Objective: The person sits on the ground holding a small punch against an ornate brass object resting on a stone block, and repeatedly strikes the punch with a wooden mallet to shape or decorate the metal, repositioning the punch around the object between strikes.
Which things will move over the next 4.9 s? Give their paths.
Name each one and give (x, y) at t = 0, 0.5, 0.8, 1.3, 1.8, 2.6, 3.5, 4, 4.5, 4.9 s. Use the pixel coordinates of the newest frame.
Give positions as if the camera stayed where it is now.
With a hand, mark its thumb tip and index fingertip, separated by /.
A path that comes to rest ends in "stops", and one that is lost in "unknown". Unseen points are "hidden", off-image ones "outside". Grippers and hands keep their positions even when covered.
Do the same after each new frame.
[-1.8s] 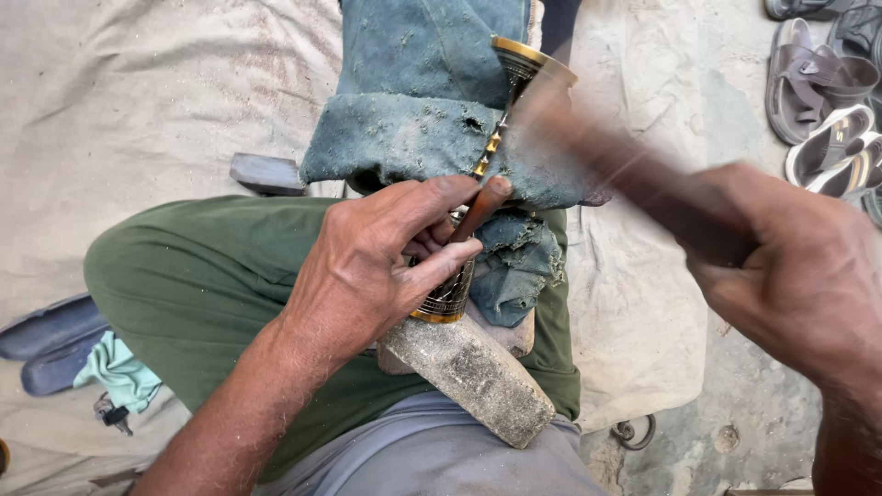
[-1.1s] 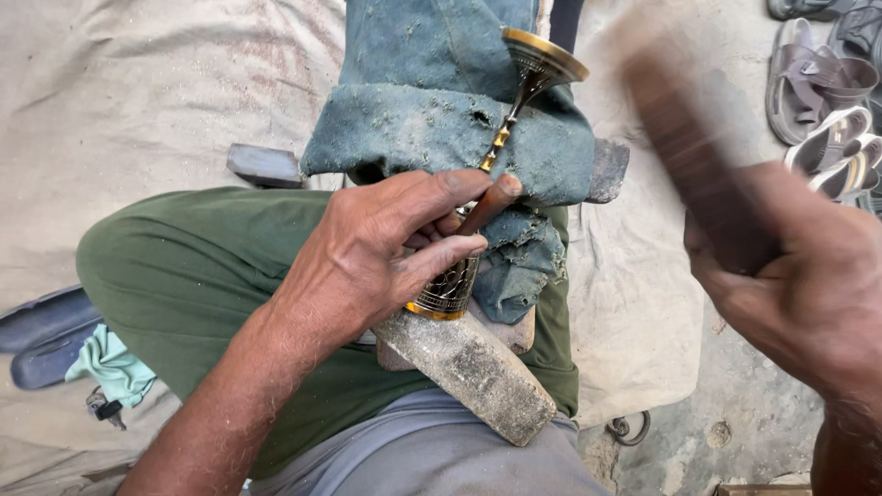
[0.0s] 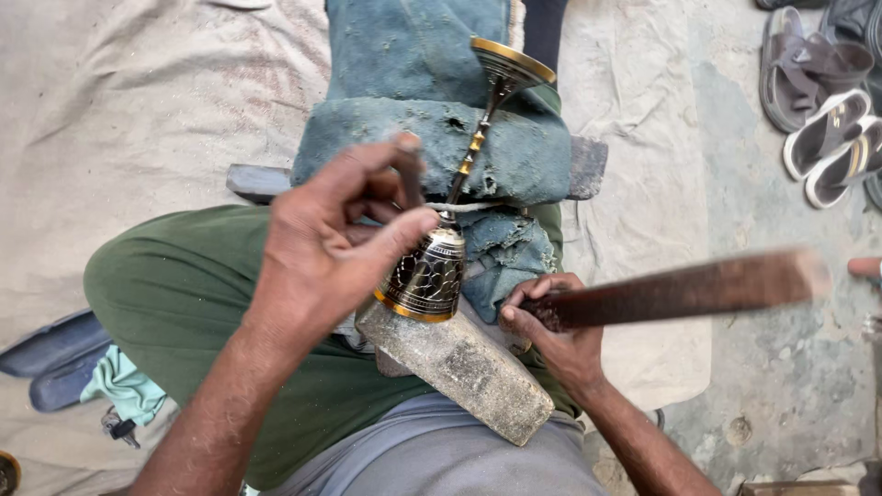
dark wooden mallet stick: (668, 292) (731, 174) (635, 175) (662, 169) (627, 177) (705, 205) (671, 189) (628, 228) (721, 164) (668, 194)
small wooden-handled punch: (411, 176) (486, 209) (500, 210) (501, 213) (498, 210) (438, 248) (472, 248) (477, 250) (474, 243) (471, 242)
left hand: (431, 223)/(416, 142) (489, 248)/(500, 182) (493, 251)/(506, 181) (490, 256)/(497, 192) (485, 253)/(493, 189) (446, 285)/(439, 224) (464, 280)/(475, 224) (465, 281)/(479, 226) (462, 279)/(469, 218) (463, 280)/(467, 217)
right hand: (510, 310)/(531, 290) (633, 286)/(663, 225) (645, 292)/(678, 185) (654, 286)/(674, 193) (655, 277)/(679, 191) (614, 278)/(627, 260) (652, 301)/(692, 270) (649, 308)/(690, 274) (657, 294)/(684, 270) (639, 291)/(670, 250)

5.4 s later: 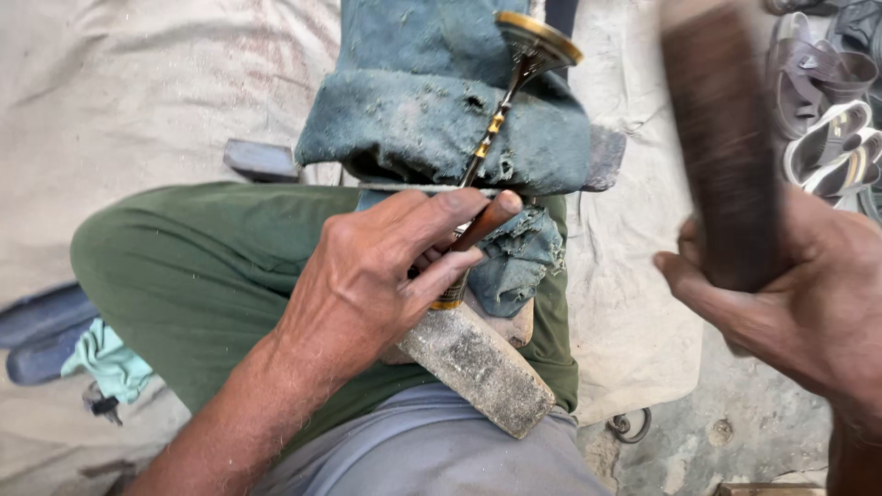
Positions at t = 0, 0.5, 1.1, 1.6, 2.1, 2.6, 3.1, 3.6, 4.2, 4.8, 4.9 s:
dark wooden mallet stick: (721, 145) (781, 138) (665, 165) (714, 143) (621, 221) (643, 193) (776, 142) (766, 157) (814, 163) (679, 231) (686, 188)
small wooden-handled punch: (482, 225) (474, 221) (471, 224) (474, 228) (474, 231) (473, 233) (468, 228) (470, 232) (476, 236) (462, 235) (471, 246)
left hand: (472, 263)/(479, 197) (469, 257)/(471, 195) (470, 263)/(484, 195) (469, 265)/(476, 197) (470, 267)/(469, 201) (467, 269)/(473, 199) (465, 261)/(472, 196) (457, 267)/(470, 200) (452, 270)/(477, 212) (461, 279)/(467, 215) (466, 290)/(479, 230)
right hand: (659, 269)/(693, 257) (664, 267)/(694, 260) (680, 287)/(721, 263) (668, 264)/(698, 251) (663, 295)/(693, 267) (659, 292)/(698, 269) (661, 273)/(687, 256) (675, 279)/(698, 270) (654, 308)/(683, 285) (541, 282)/(559, 259) (575, 277)/(594, 253)

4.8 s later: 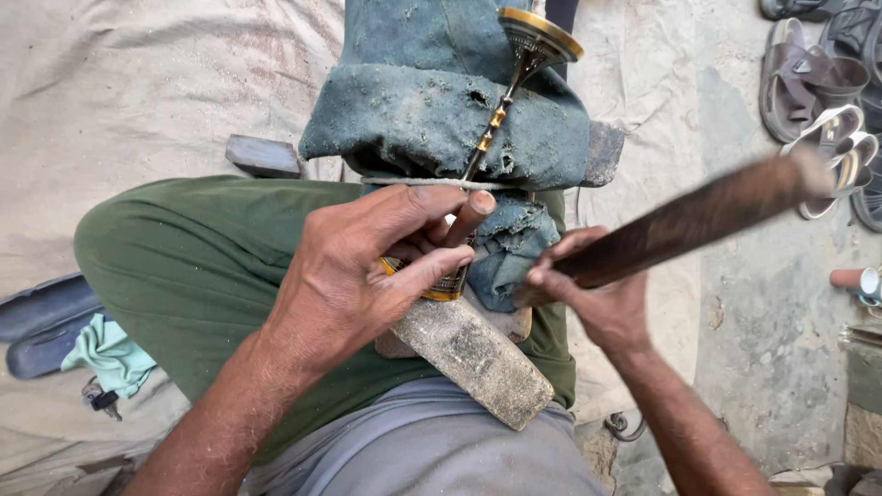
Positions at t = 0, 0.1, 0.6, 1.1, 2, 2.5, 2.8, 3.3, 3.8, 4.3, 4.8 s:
dark wooden mallet stick: (675, 225) (683, 184) (634, 262) (671, 282) (624, 299) (673, 281) (632, 289) (692, 305) (632, 326) (706, 344) (645, 350)
small wooden-handled punch: (464, 223) (473, 234) (528, 265) (536, 265) (529, 265) (522, 263) (515, 261) (514, 270) (509, 275) (504, 281) (494, 286)
left hand: (463, 266)/(470, 203) (468, 278)/(481, 218) (496, 286)/(518, 256) (500, 288)/(547, 257) (499, 284)/(524, 254) (491, 291)/(543, 252) (489, 290)/(529, 246) (489, 299)/(540, 258) (478, 292)/(534, 268) (467, 287)/(540, 278) (461, 290)/(532, 285)
right hand: (540, 275)/(558, 253) (574, 270)/(592, 247) (592, 347)/(619, 312) (611, 355)/(637, 329) (619, 355)/(645, 332) (614, 352)/(649, 333) (619, 351)/(647, 327) (610, 359)/(643, 346) (609, 369)/(638, 359) (616, 378)/(647, 357) (610, 373)/(640, 357)

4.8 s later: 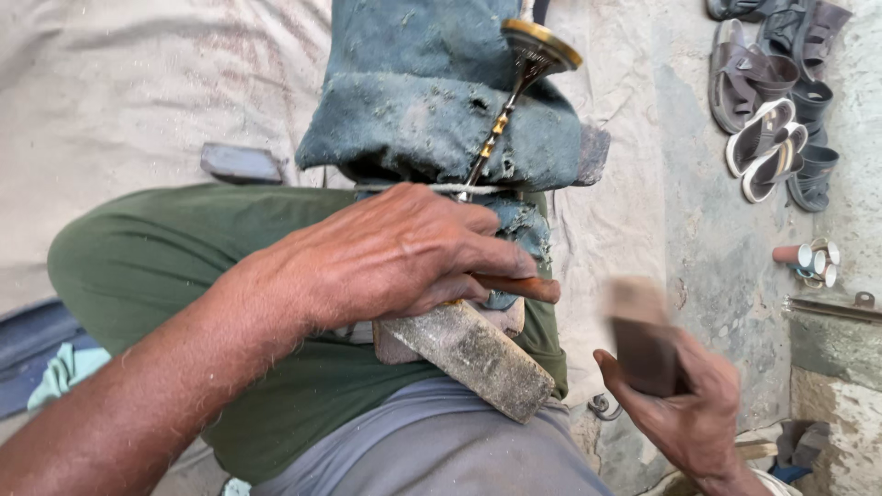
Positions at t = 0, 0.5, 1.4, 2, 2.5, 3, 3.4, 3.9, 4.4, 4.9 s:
dark wooden mallet stick: (644, 335) (555, 335) (590, 341) (590, 341) (590, 341) (590, 341) (590, 341) (618, 340) (577, 320) (808, 401)
small wooden-handled punch: (514, 285) (314, 162) hidden hidden hidden hidden hidden (244, 256) (199, 218) (270, 234)
ornate black and brass goblet: (475, 172) (475, 172) (428, 168) (448, 154) stops
left hand: (482, 291)/(551, 283) (354, 190)/(342, 162) (451, 261)/(381, 217) (463, 259)/(425, 186) (455, 266)/(415, 205) (456, 266)/(415, 201) (449, 264)/(415, 207) (266, 266)/(246, 243) (199, 217)/(202, 190) (286, 247)/(275, 222)
right hand: (607, 358)/(634, 341) (546, 329)/(562, 302) (465, 266)/(458, 210) (478, 405)/(506, 301) (659, 83)/(634, 40) (624, 81)/(612, 38) (542, 185)/(538, 163) (536, 287)/(533, 263) (533, 338)/(543, 301) (662, 339)/(704, 319)

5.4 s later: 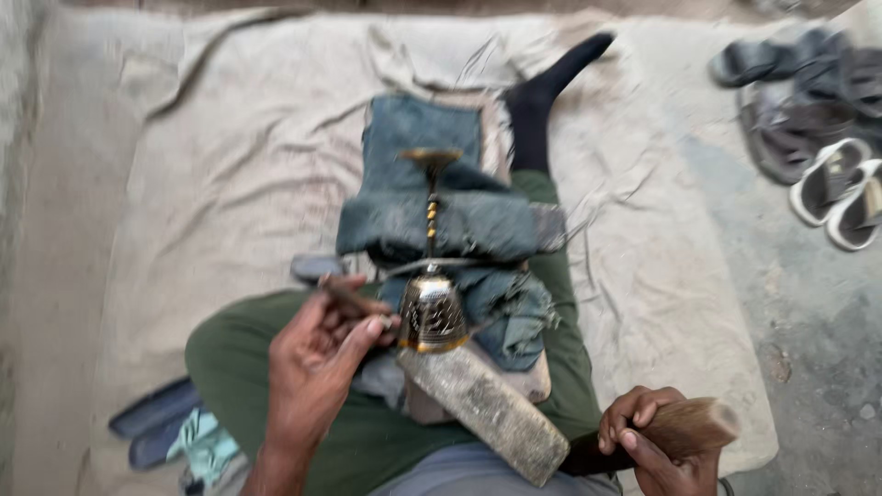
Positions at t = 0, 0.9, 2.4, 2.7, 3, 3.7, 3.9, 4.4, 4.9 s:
dark wooden mallet stick: (659, 434) (514, 239) (511, 220) (513, 232) (565, 182) (524, 210) (510, 212) (527, 195) (552, 229)
small wooden-handled punch: (358, 300) (436, 283) (452, 281) (450, 279) (444, 273) (453, 274) (454, 273) (456, 273) (478, 284)
left hand: (368, 330)/(360, 292) (442, 311)/(438, 263) (455, 303)/(452, 262) (455, 304)/(446, 263) (454, 295)/(442, 248) (459, 300)/(452, 254) (459, 295)/(453, 249) (458, 299)/(451, 256) (469, 308)/(485, 267)
right hand: (623, 433)/(640, 419) (571, 351)/(570, 307) (632, 280)/(623, 245) (626, 266)/(630, 233) (640, 258)/(650, 247) (635, 269)/(636, 235) (626, 269)/(615, 226) (625, 276)/(611, 242) (582, 343)/(597, 318)

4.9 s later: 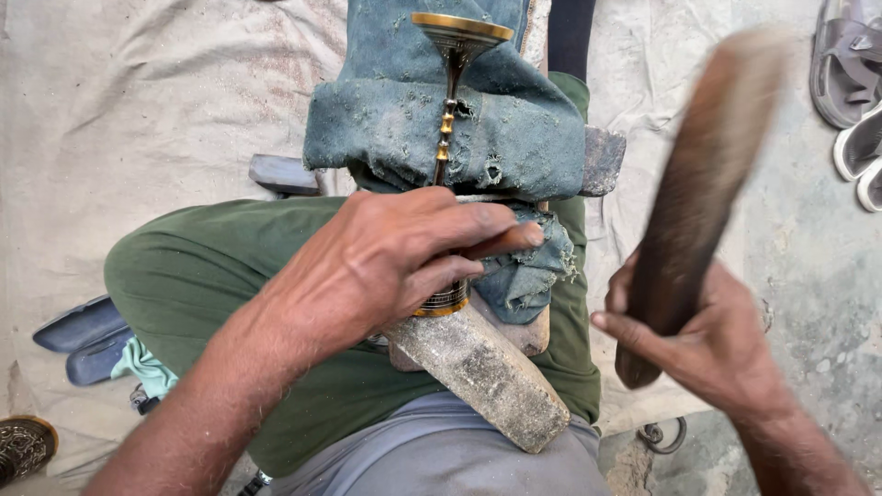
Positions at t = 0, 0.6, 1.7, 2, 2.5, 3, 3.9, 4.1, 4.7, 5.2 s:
dark wooden mallet stick: (696, 207) (616, 314) (701, 319) (595, 326) (694, 261) (664, 180) (655, 210) (835, 145) (675, 170) (834, 216)
small wooden-handled punch: (499, 244) (510, 264) (510, 269) (526, 292) (428, 211) (447, 203) (459, 214) (459, 208) (449, 206) (430, 216)
left hand: (482, 274)/(514, 220) (476, 282)/(525, 250) (482, 286)/(528, 255) (481, 289)/(536, 282) (439, 255)/(439, 184) (455, 253)/(453, 179) (459, 253)/(457, 183) (457, 254)/(454, 186) (453, 248)/(451, 178) (445, 255)/(434, 180)
right hand: (606, 316)/(631, 288) (606, 353)/(637, 340) (603, 351)/(632, 344) (569, 337)/(600, 339) (629, 328)/(652, 282) (694, 261)/(713, 167) (695, 256)/(674, 179) (708, 261)/(703, 193) (712, 244)/(727, 186) (718, 233)/(778, 148)

